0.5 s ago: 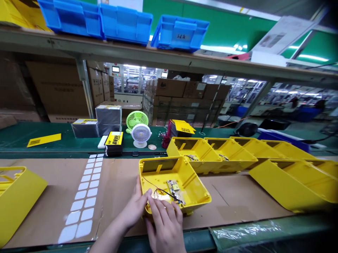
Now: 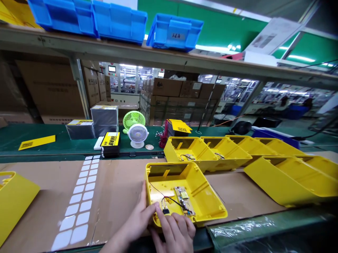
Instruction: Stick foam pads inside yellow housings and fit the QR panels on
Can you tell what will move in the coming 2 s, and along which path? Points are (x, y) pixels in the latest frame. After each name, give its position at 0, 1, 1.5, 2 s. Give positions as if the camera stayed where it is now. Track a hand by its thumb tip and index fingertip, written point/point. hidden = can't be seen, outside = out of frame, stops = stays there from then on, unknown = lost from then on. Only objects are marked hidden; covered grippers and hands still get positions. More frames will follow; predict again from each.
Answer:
yellow housing with circuit board: (182, 193) (203, 187) (254, 184) (263, 182)
left hand: (157, 201)/(148, 181) (158, 230)/(159, 210) (149, 247)/(153, 224) (146, 246)/(152, 226)
right hand: (157, 224)/(160, 207) (191, 211)/(195, 198) (251, 201)/(262, 193) (267, 194)/(285, 188)

